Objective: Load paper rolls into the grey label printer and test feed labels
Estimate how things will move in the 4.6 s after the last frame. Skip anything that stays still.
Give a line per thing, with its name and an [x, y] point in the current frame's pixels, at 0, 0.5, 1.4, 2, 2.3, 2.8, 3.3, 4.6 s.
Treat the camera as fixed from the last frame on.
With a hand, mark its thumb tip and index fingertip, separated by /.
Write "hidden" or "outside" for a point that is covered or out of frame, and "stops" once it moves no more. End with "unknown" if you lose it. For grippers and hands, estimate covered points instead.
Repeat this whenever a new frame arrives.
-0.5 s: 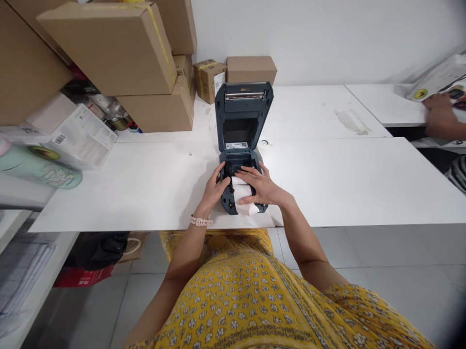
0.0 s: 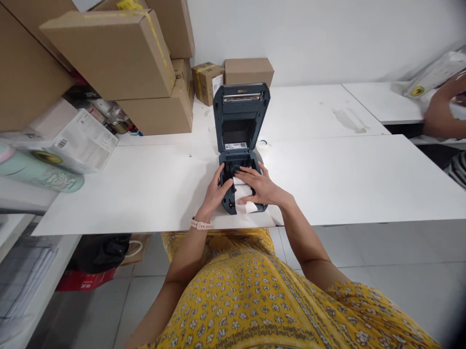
grey label printer: [240, 151] [240, 151] [242, 176] [243, 175] [243, 175] [243, 175] [244, 177] [240, 155]
small narrow paper roll: [241, 185] [242, 183] [242, 183] [249, 221] [249, 220] [246, 222] stops
left hand: [233, 179]/[225, 163] [244, 199]/[225, 174] [242, 223]/[219, 191] [250, 214]/[252, 226] [249, 214]/[249, 229] [220, 213]/[224, 215] [236, 212]/[220, 187] [231, 174]/[222, 165]
right hand: [237, 201]/[232, 175] [262, 134]/[263, 105] [258, 200]/[252, 187] [259, 200]/[251, 189] [259, 200]/[251, 190] [245, 194]/[245, 193] [253, 203]/[251, 189] [247, 134]/[243, 127]

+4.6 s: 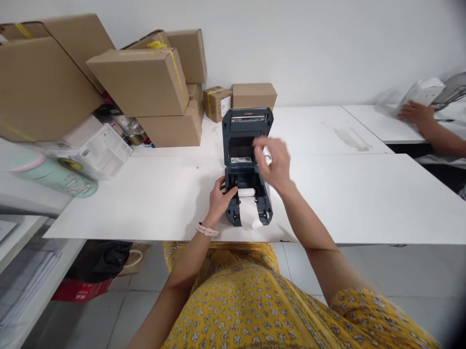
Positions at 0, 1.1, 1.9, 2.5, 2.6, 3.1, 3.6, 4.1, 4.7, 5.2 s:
small narrow paper roll: [247, 195] [296, 175] [284, 182] stops
large wide label roll: [267, 158] [267, 158] [267, 158] [289, 155] [291, 153] [238, 184] [245, 183] stops
left hand: [236, 186]/[227, 176] [231, 186]/[225, 171] [233, 185]/[222, 169] [232, 185]/[221, 167] [231, 186]/[222, 168] [229, 186]/[220, 168] [232, 184]/[224, 169] [232, 183]/[225, 170] [246, 209]/[226, 188] [247, 213]/[223, 190]
right hand: [252, 150]/[249, 143] [291, 178]/[287, 171] [281, 183]/[281, 168] [281, 145]/[274, 145] [285, 144]/[271, 148] [236, 194]/[233, 178] [240, 217]/[237, 200] [237, 226]/[235, 202] [258, 207]/[251, 199] [280, 119]/[264, 112]

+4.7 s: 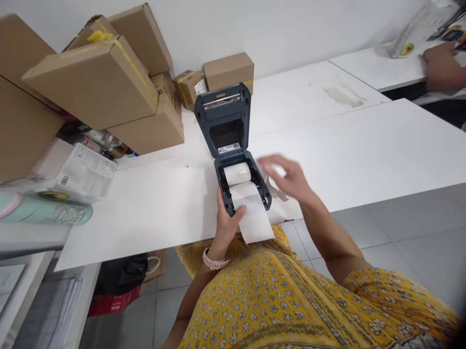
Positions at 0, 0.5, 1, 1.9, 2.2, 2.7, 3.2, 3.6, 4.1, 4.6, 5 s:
grey label printer: [233, 156] [234, 160] [241, 181] [242, 181] [241, 181] [238, 179] [242, 182] [241, 179] [234, 161] stops
large wide label roll: [237, 174] [237, 174] [237, 174] [252, 208] [259, 227] [253, 222] [253, 222] [253, 222] [253, 222] [233, 179] [237, 178]
left hand: [243, 203]/[219, 185] [245, 207]/[217, 188] [239, 218]/[214, 196] unknown
right hand: [254, 200]/[246, 193] [255, 99]/[238, 94] [266, 198]/[257, 186] [272, 201]/[256, 194] [272, 199]/[257, 194] [241, 202]/[244, 201] [260, 204]/[257, 189] [271, 201]/[259, 178] [233, 107]/[236, 69] [228, 181]/[220, 167] [242, 187]/[224, 165]

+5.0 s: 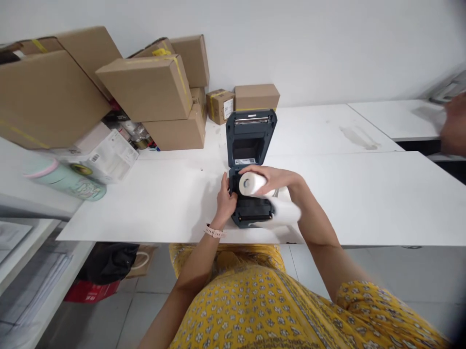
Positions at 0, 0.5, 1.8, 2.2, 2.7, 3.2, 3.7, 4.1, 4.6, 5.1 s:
small narrow paper roll: [287, 182] [287, 182] [248, 197] [248, 196] [246, 196] [246, 198] [248, 197] [248, 196] stops
large wide label roll: [253, 184] [279, 153] [271, 162] stops
left hand: [234, 194]/[225, 171] [235, 193]/[227, 172] [236, 193]/[230, 171] [236, 193]/[230, 173] [237, 191]/[230, 174] [238, 190]/[230, 174] [239, 190]/[230, 174] [239, 190]/[230, 174] [240, 190]/[230, 173] [237, 191]/[251, 186]
right hand: [254, 195]/[240, 172] [273, 158]/[276, 136] [242, 195]/[239, 188] [247, 193]/[237, 191] [239, 206]/[239, 189] [236, 202]/[240, 187] [246, 197]/[246, 200] [243, 207]/[245, 199] [243, 206]/[245, 199] [248, 215]/[244, 202]

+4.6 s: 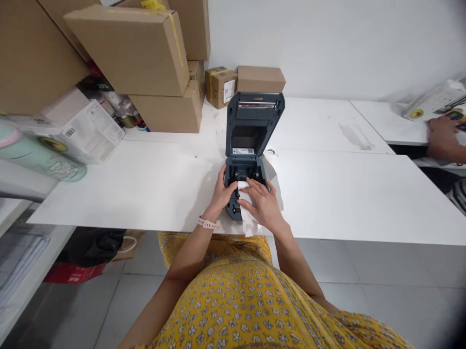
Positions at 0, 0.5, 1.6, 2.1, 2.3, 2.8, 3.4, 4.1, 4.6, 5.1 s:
grey label printer: [248, 156] [247, 157] [249, 157] [248, 157] [250, 156] [248, 162] [247, 184] stops
small narrow paper roll: [244, 188] [245, 186] [246, 187] [248, 187] [249, 229] stops
left hand: [236, 182]/[227, 164] [233, 182]/[248, 178] [236, 181]/[248, 175] [241, 181]/[246, 175] [228, 168]/[228, 160] [214, 93]/[236, 99] [236, 205]/[247, 193] [234, 208]/[246, 197] [223, 207]/[230, 202] [263, 223]/[263, 229]
right hand: [239, 199]/[241, 191] [243, 208]/[240, 194] [239, 224]/[237, 207] [243, 232]/[245, 209] [291, 223]/[288, 207] [321, 83]/[273, 86] [262, 194]/[252, 185] [264, 199]/[257, 188] [267, 197]/[257, 189] [269, 200]/[254, 191]

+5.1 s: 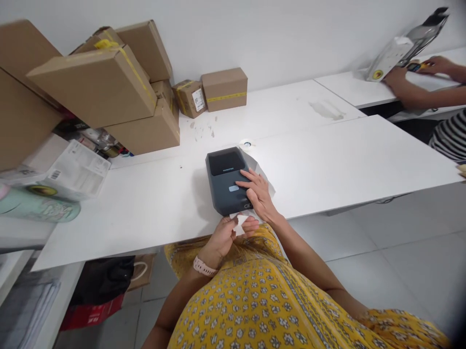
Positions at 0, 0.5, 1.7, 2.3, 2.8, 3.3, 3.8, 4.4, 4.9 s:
grey label printer: [229, 181] [229, 181] [225, 157] stops
small narrow paper roll: [241, 223] [239, 222] [239, 222] [229, 184] [244, 152] [259, 161] [254, 166] [254, 166] hidden
large wide label roll: [247, 146] [247, 146] [247, 146] [247, 146] [247, 146] [247, 146] [247, 146] [241, 151] [225, 175]
left hand: [248, 212]/[252, 219] [233, 224]/[235, 232] [223, 180]/[211, 166] [218, 182]/[208, 162] [217, 182]/[212, 164] [217, 182]/[211, 165] [218, 181]/[205, 163] [217, 183]/[205, 163] [215, 183]/[206, 164]
right hand: [248, 190]/[235, 185] [238, 202]/[232, 191] [223, 101]/[223, 90] [230, 179]/[226, 181] [264, 159]/[244, 147] [269, 171]/[264, 161] [256, 157]/[254, 140] [241, 161]/[233, 151] [220, 187]/[218, 171]

